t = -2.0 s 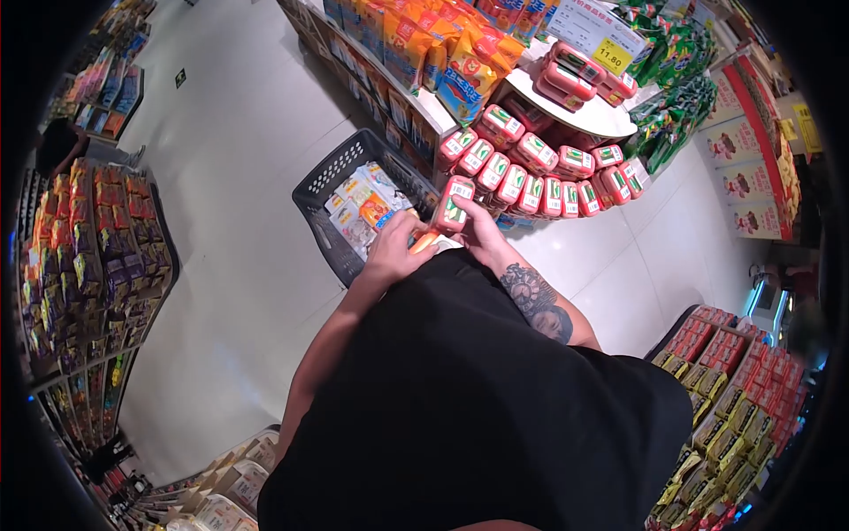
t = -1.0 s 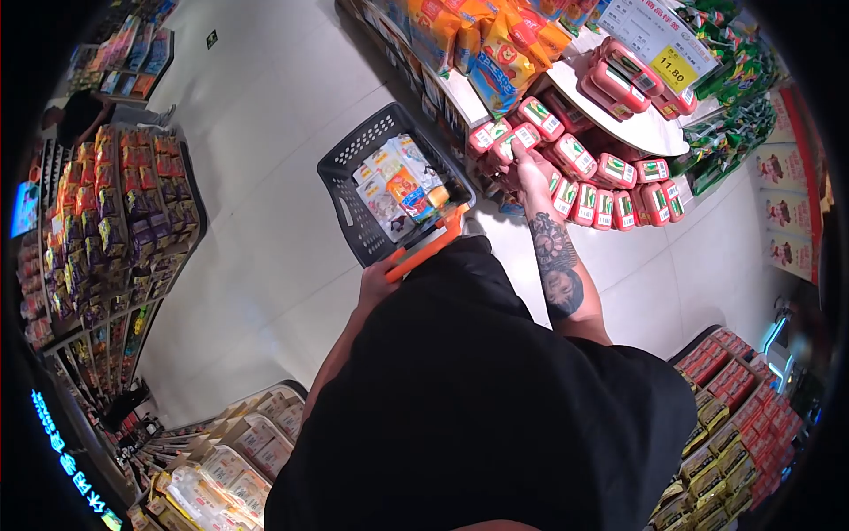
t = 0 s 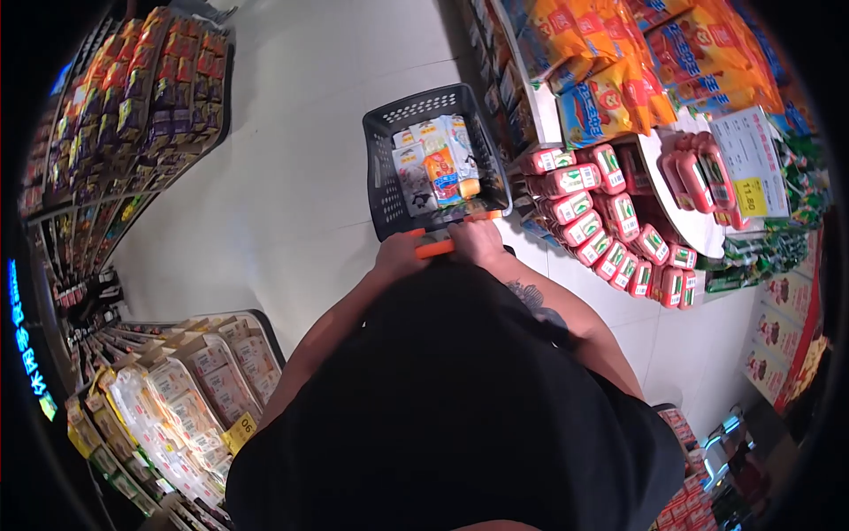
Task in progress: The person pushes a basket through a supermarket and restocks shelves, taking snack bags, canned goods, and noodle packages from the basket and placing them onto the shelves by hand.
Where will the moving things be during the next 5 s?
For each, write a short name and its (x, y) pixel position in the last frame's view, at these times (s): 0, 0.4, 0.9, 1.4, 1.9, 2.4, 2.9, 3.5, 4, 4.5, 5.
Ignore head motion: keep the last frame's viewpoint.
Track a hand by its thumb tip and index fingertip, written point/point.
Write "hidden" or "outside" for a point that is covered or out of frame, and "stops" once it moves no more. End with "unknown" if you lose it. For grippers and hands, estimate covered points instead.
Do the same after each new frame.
dark shopping basket with orange handle: (434, 162) (427, 144) (420, 86) (400, 56) (391, 35) outside outside outside outside stops
orange sausage bag with lion print: (442, 177) (442, 177) (442, 177) (442, 177) (442, 177) (442, 177) (442, 177) (442, 177) (411, 17) (416, 20) (411, 16)
left hand: (428, 258)/(419, 253) (420, 224)/(411, 222) (399, 138)/(388, 139) (390, 88)/(383, 91) (384, 54)/(379, 58) (377, 14)/(369, 17) outside outside/(390, 1) (414, 20)/(396, 24) (411, 25)/(406, 24) (414, 20)/(395, 17)
right hand: (454, 251)/(457, 240) (439, 215)/(449, 207) (421, 133)/(428, 127) (414, 82)/(422, 78) (409, 47)/(418, 44) (397, 8)/(403, 6) outside outside outside stops

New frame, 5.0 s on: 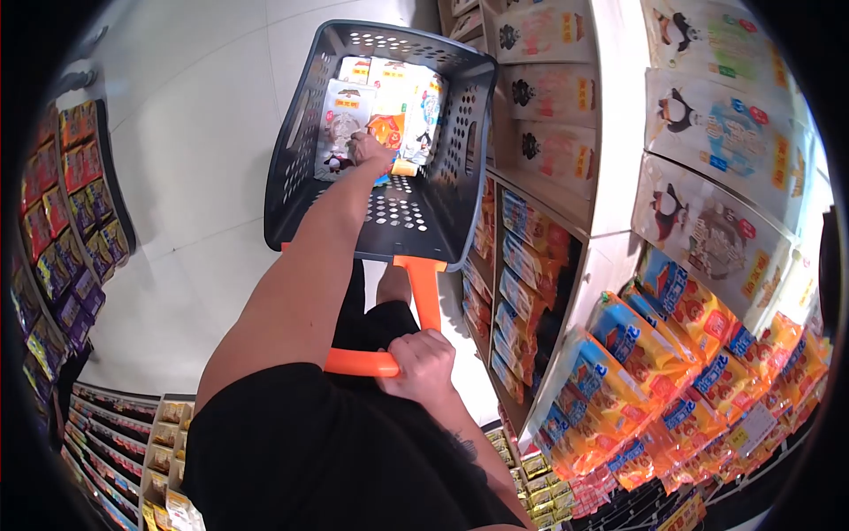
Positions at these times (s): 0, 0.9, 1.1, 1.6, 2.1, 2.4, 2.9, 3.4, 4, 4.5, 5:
dark shopping basket with orange handle: (381, 149) (415, 173) (415, 173) (415, 173) (415, 173) (415, 173) (415, 173) (415, 173) (415, 173) (403, 193) (399, 185)
orange sausage bag with lion print: (385, 137) (406, 155) (442, 194) (541, 269) (541, 323) (614, 324) (673, 268) (669, 271) (681, 298) (689, 313) (689, 313)
left hand: (391, 152)/(354, 134) (433, 217)/(437, 181) (528, 381)/(556, 307) (558, 475)/(582, 439) (542, 457)/(566, 432) (564, 397)/(586, 358) (487, 346)/(484, 316) (470, 344)/(462, 323) (464, 338)/(456, 316) (393, 370)/(366, 336) (379, 362)/(331, 349)
right hand: (384, 355)/(400, 357) (484, 323)/(511, 291) (561, 386)/(577, 302) (621, 498)/(653, 458) (600, 493)/(634, 467) (654, 466)/(682, 443) (708, 345)/(728, 329) (699, 333)/(722, 309) (696, 341)/(721, 335) (681, 418)/(697, 415) (412, 340)/(405, 325)

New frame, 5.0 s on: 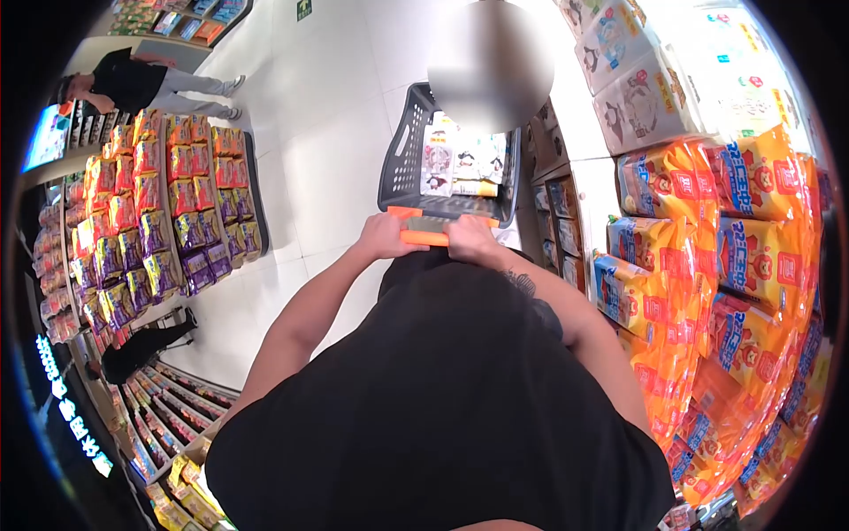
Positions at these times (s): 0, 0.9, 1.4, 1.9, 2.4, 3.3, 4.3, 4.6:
dark shopping basket with orange handle: (451, 159) (425, 87) (416, 54) (415, 43) (419, 41) (413, 50) (434, 48) (434, 48)
white panda noodle pack with gray-brown circle: (436, 162) (436, 162) (436, 162) (436, 162) (417, 88) outside (546, 15) (632, 56)
left hand: (425, 253)/(397, 243) (415, 133)/(405, 135) (405, 87)/(396, 90) (401, 78)/(388, 78) (401, 71)/(383, 71) (404, 76)/(394, 79) (508, 57)/(526, 46) (572, 85)/(588, 76)
right hand: (453, 248)/(451, 240) (450, 121)/(452, 119) (434, 82)/(440, 77) (434, 79)/(439, 84) (419, 101)/(426, 105) (430, 17)/(425, 25) (566, 86)/(619, 79) (649, 106)/(668, 103)

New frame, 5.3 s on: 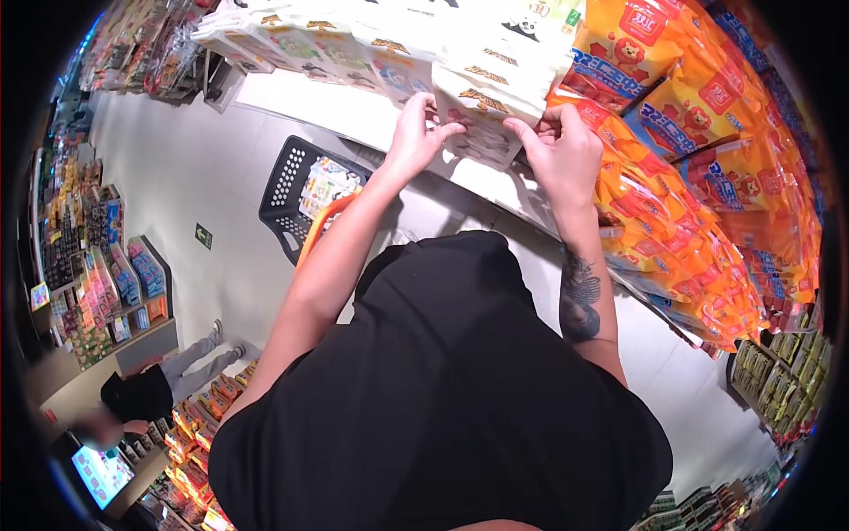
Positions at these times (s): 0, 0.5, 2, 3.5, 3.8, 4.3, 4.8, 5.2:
dark shopping basket with orange handle: (316, 196) (316, 196) (305, 206) (304, 201) (301, 201) (296, 202) (288, 196) (288, 196)
white panda noodle pack with blue circle: (347, 174) (347, 174) (347, 174) (344, 171) (330, 172) (277, 210) (272, 161) (322, 127)
left hand: (462, 125)/(446, 108) (454, 122)/(446, 103) (313, 241)/(317, 241) (358, 174)/(359, 186) (336, 175)/(342, 180) (271, 232)/(282, 221) (262, 230)/(274, 206) (320, 175)/(322, 152)
right hand: (512, 124)/(544, 121) (504, 143)/(525, 145) (316, 251)/(305, 238) (315, 243)/(313, 233) (313, 243)/(311, 232) (310, 246)/(308, 233) (258, 153)/(267, 135) (314, 134)/(328, 108)

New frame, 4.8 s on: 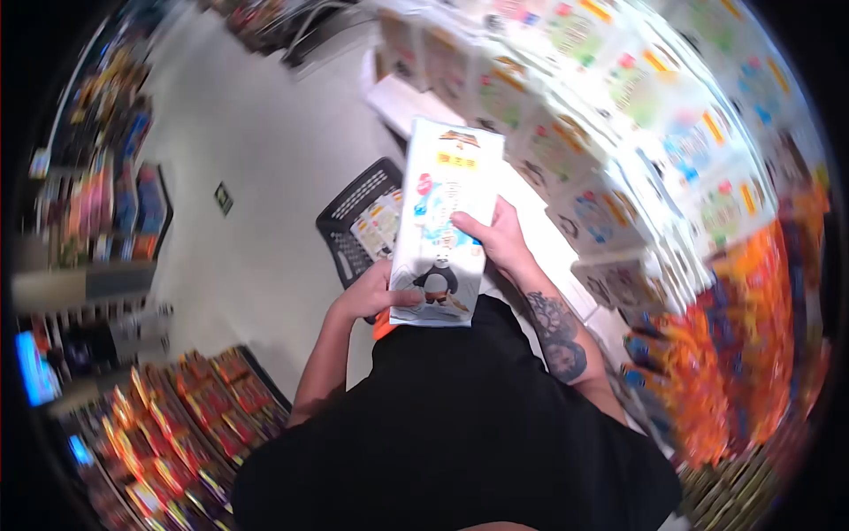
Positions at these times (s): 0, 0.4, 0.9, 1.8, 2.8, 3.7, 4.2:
dark shopping basket with orange handle: (369, 223) (369, 223) (369, 223) (369, 223) (369, 223) (369, 241) (355, 220)
white panda noodle pack with blue circle: (444, 223) (531, 230) (562, 262) (598, 218) (587, 229) stops
left hand: (420, 301)/(429, 274) (508, 276)/(510, 248) (522, 293)/(532, 258) (571, 221)/(582, 200) (545, 233)/(537, 228) (386, 261)/(391, 261) (402, 238)/(390, 248)
right hand: (454, 218)/(458, 195) (542, 249)/(555, 224) (599, 263)/(614, 247) (627, 218)/(656, 217) (628, 233)/(643, 233) (419, 307)/(421, 300) (410, 298)/(416, 292)

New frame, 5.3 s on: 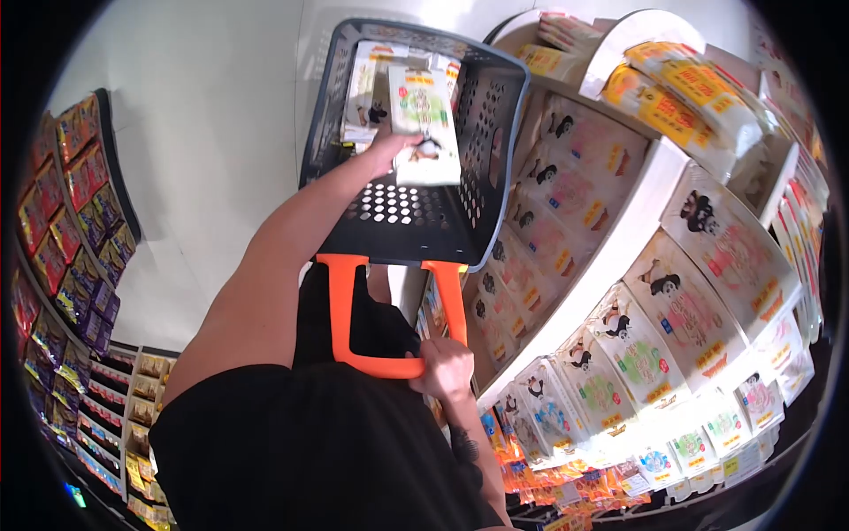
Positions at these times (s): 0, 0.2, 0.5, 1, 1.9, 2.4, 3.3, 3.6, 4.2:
dark shopping basket with orange handle: (411, 149) (418, 145) (444, 139) (472, 119) (472, 119) (472, 119) (462, 123) (436, 93) (436, 76)
white panda noodle pack with green circle: (424, 123) (433, 145) (497, 203) (586, 360) (601, 407) (595, 399) (592, 391) stops
left hand: (423, 137)/(423, 127) (425, 169)/(428, 148) (468, 253)/(485, 217) (548, 419)/(580, 374) (593, 399)/(604, 386) (597, 388)/(607, 371) (463, 277)/(464, 259) (410, 212)/(411, 198) (392, 95)/(384, 98)
right hand: (412, 354)/(429, 358) (418, 348)/(432, 354) (434, 344)/(439, 329) (538, 395)/(537, 382) (596, 457)/(601, 458) (602, 456)/(598, 456) (460, 376)/(487, 367) (449, 315)/(457, 303) (450, 301)/(469, 311)

